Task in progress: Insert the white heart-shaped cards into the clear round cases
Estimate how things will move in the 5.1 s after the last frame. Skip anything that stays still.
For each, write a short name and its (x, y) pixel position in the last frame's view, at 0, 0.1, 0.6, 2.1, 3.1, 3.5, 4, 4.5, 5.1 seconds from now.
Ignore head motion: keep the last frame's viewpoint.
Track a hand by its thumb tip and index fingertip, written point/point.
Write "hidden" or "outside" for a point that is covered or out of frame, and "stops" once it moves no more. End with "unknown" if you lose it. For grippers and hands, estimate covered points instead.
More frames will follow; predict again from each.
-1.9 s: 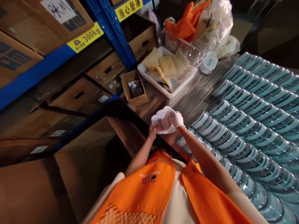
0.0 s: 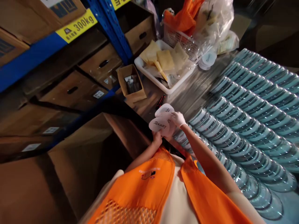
stack of white heart-shaped cards: (162, 126) (161, 125) (185, 157) (238, 222) (242, 201) (240, 197) (235, 210) (233, 195) (234, 194)
white heart-shaped card: hidden hidden hidden hidden outside (245, 211) hidden hidden hidden
white heart-shaped card: hidden hidden hidden hidden hidden hidden (247, 210) outside (238, 204)
left hand: (162, 128)/(158, 125) (161, 129)/(155, 125) (183, 156)/(187, 145) (249, 223)/(246, 208) (249, 197)/(238, 183) (247, 195)/(236, 181) (252, 208)/(239, 195) (243, 193)/(232, 180) (244, 191)/(234, 179)
right hand: (170, 116)/(171, 113) (171, 117)/(171, 112) (199, 165)/(198, 152) outside/(248, 222) outside (257, 218)/(250, 206) (258, 218)/(254, 209) outside (252, 205)/(243, 197)

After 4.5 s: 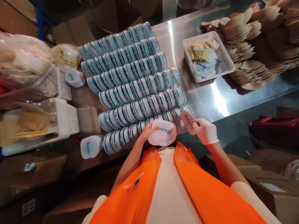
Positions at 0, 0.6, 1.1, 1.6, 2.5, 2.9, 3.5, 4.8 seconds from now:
stack of white heart-shaped cards: (163, 133) (161, 132) (163, 136) (165, 143) (164, 146) (164, 145) (166, 146) (167, 139)
white heart-shaped card: (188, 122) (179, 128) hidden hidden hidden hidden hidden hidden
right hand: (194, 122)/(193, 122) (182, 120)/(179, 121) (176, 125)/(174, 120) (163, 133)/(157, 129) (169, 137)/(168, 135) (172, 139)/(168, 131) (178, 138)/(176, 135) unknown

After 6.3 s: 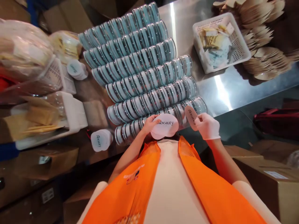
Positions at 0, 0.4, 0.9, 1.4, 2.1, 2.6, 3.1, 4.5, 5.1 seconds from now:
stack of white heart-shaped cards: (164, 126) (162, 124) (162, 124) (159, 131) (159, 128) (159, 128) (155, 135) (148, 133) (143, 139)
white heart-shaped card: (192, 117) (187, 117) (181, 122) hidden hidden hidden hidden hidden hidden
left hand: (161, 120)/(161, 117) (158, 117)/(158, 115) (159, 118)/(158, 116) (159, 123)/(161, 120) (156, 122)/(157, 118) (156, 122)/(157, 120) (155, 127)/(157, 124) (144, 128)/(147, 127) (143, 130)/(145, 129)
right hand: (197, 117)/(197, 118) (192, 116)/(192, 116) (184, 119)/(182, 120) (182, 119)/(180, 119) (177, 117)/(177, 118) (174, 121)/(174, 124) (174, 119)/(173, 119) unknown

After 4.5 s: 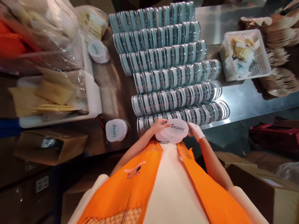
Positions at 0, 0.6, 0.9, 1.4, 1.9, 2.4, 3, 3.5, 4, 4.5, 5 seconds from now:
stack of white heart-shaped cards: (173, 131) (168, 136) (169, 135) (162, 131) (163, 131) (163, 132) (162, 141) (155, 135) (152, 134) stops
white heart-shaped card: hidden (178, 130) (191, 120) (188, 124) (179, 128) hidden hidden hidden hidden hidden hidden
white heart-shaped card: hidden hidden hidden hidden hidden hidden (173, 136) (176, 129) (170, 127) hidden hidden
left hand: (171, 125)/(171, 124) (170, 127)/(170, 126) (168, 131)/(169, 125) (160, 126)/(160, 122) (161, 126)/(161, 122) (162, 127)/(161, 124) (166, 132)/(164, 130) (154, 131)/(154, 125) stops

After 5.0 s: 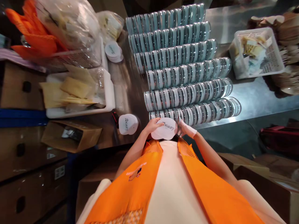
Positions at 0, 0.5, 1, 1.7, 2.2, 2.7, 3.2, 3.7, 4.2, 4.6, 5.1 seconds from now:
stack of white heart-shaped cards: (164, 129) (160, 132) (158, 132) (156, 129) (157, 130) (154, 136) (149, 132) (149, 130) (149, 130) (144, 136) (141, 134)
white heart-shaped card: hidden (170, 129) (180, 122) hidden hidden hidden hidden hidden hidden hidden hidden
white heart-shaped card: hidden hidden hidden hidden hidden (162, 131) (171, 125) hidden hidden hidden hidden
left hand: (164, 124)/(163, 122) (166, 124)/(164, 125) (156, 127)/(158, 125) (154, 123)/(155, 124) (156, 123)/(157, 124) (156, 127)/(154, 129) (149, 127)/(150, 123) (150, 126)/(152, 121) (151, 125)/(153, 122) (148, 128)/(149, 128) (142, 128)/(145, 125)
right hand: (180, 118)/(176, 125) (175, 124)/(173, 123) (186, 121)/(186, 125) (173, 122)/(172, 120) (170, 124)/(167, 121) (168, 125)/(166, 124) (176, 123)/(177, 127) (165, 123)/(165, 125) (163, 126)/(162, 128) (161, 124)/(161, 126) (163, 124)/(164, 128)

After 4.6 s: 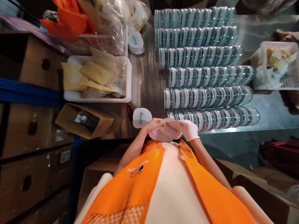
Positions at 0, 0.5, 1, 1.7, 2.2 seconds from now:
white heart-shaped card: (171, 129) (179, 128) (176, 126) (169, 124) hidden
right hand: (179, 123)/(178, 125) (183, 124)/(184, 128) (181, 123)/(182, 128) (171, 125)/(170, 126) (168, 126)/(168, 129)

